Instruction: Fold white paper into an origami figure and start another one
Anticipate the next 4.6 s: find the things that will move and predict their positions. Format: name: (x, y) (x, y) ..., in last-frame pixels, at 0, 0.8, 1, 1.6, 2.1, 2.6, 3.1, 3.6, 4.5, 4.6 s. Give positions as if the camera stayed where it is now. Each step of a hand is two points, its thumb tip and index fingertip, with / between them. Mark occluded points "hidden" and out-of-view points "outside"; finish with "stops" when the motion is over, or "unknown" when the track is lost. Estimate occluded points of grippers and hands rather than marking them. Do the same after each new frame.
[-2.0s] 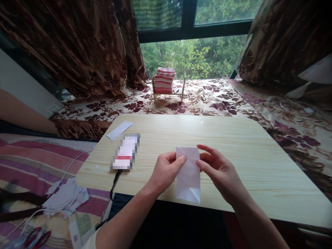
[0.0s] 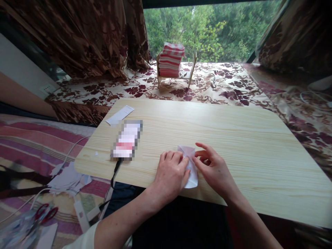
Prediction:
creased white origami paper: (190, 167) (190, 167) (188, 169) (189, 170) (190, 171) (190, 171) (192, 173) (192, 174) (191, 178) (191, 178)
left hand: (189, 170)/(189, 162) (189, 170)/(190, 162) (183, 163)/(184, 157) (183, 157)/(184, 151) (186, 158)/(187, 148) (181, 159)/(182, 155) (185, 159)/(189, 155) (188, 160)/(190, 162) stops
right hand: (193, 157)/(194, 145) (191, 156)/(192, 142) (192, 157)/(192, 144) (193, 157)/(193, 149) (193, 158)/(194, 151) (198, 161)/(195, 161) (198, 162)/(194, 161) (197, 160)/(199, 151) (194, 163)/(192, 164) (194, 164)/(193, 165)

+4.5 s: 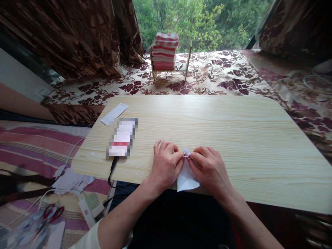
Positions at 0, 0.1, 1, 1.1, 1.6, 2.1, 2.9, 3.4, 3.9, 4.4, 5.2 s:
creased white origami paper: (187, 173) (187, 173) (186, 173) (186, 173) (185, 172) (185, 174) (185, 177) (184, 177) (184, 180) (185, 178) (186, 177)
left hand: (182, 157)/(185, 157) (182, 157)/(185, 158) (181, 159)/(185, 160) (181, 159)/(184, 159) (179, 154)/(180, 157) (181, 157)/(182, 159) (183, 164)/(183, 162) (182, 161)/(182, 162) stops

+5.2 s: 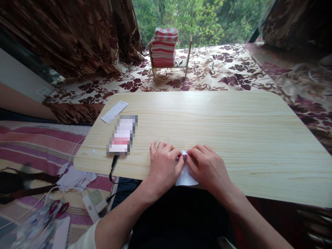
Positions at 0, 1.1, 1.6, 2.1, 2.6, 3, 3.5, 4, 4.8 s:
creased white origami paper: (185, 172) (182, 170) (183, 169) (182, 169) (183, 169) (183, 168) (183, 170) (183, 169) (176, 165)
left hand: (182, 156)/(181, 159) (179, 157)/(178, 161) (178, 155)/(177, 158) (177, 154)/(178, 155) (179, 153)/(179, 153) (179, 153)/(182, 152) (182, 154)/(184, 156) (181, 156)/(180, 159) (169, 154)/(176, 149)
right hand: (188, 155)/(187, 158) (187, 157)/(187, 159) (187, 156)/(187, 158) (187, 155)/(182, 154) (186, 157)/(184, 158) (191, 163)/(184, 156) (192, 163)/(185, 157) (191, 163)/(186, 160) (189, 163)/(185, 161)

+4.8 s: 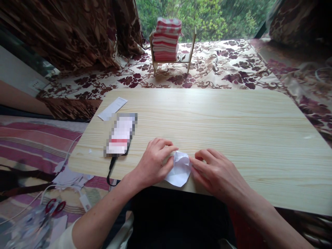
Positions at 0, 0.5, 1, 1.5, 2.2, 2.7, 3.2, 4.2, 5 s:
creased white origami paper: (179, 169) (180, 166) (182, 164) (184, 163) (186, 163) (187, 166) stops
left hand: (172, 158)/(179, 152) (177, 163)/(179, 154) (177, 155)/(177, 152) (180, 152)/(180, 152) (178, 149)/(180, 150) (182, 150)/(180, 153) (178, 148)/(179, 151) (191, 151)/(194, 153) (188, 150)/(190, 155)
right hand: (193, 168)/(189, 164) (186, 157)/(184, 153) (189, 145)/(185, 147) (189, 143)/(187, 146) (193, 153)/(190, 154) (191, 154)/(189, 157) (193, 152)/(191, 154) (197, 151)/(191, 149) (190, 144)/(189, 146)

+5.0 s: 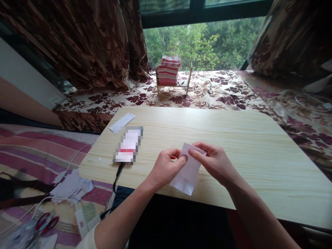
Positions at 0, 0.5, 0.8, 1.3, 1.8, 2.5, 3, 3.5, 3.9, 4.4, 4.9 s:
creased white origami paper: (188, 169) (181, 165) (185, 163) (189, 167) (190, 170) (187, 171) (189, 171) (189, 175) stops
left hand: (187, 158)/(189, 162) (180, 152)/(179, 159) (183, 151)/(183, 156) (171, 159)/(174, 160) (182, 155)/(182, 157) (178, 159)/(181, 160) (184, 172)/(186, 169) (183, 173)/(186, 168) (184, 167)/(185, 164) (186, 167)/(188, 165) (186, 167)/(188, 165)
right hand: (189, 152)/(188, 154) (198, 139)/(195, 142) (192, 152)/(190, 154) (195, 159)/(194, 160) (198, 162)/(197, 154) (193, 171)/(186, 164) (195, 162)/(188, 156) (190, 159)/(188, 162) (191, 161)/(189, 165) (195, 160)/(192, 163) (191, 159)/(189, 162)

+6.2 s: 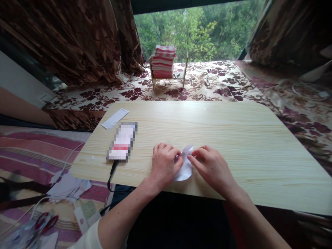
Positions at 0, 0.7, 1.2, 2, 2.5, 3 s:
left hand: (182, 156)/(181, 158) (177, 151)/(179, 157) (174, 154)/(177, 156) stops
right hand: (190, 157)/(193, 160) (190, 155)/(188, 153) (188, 159)/(187, 155) (191, 159)/(188, 154) (193, 158)/(195, 146) (193, 157)/(194, 147)

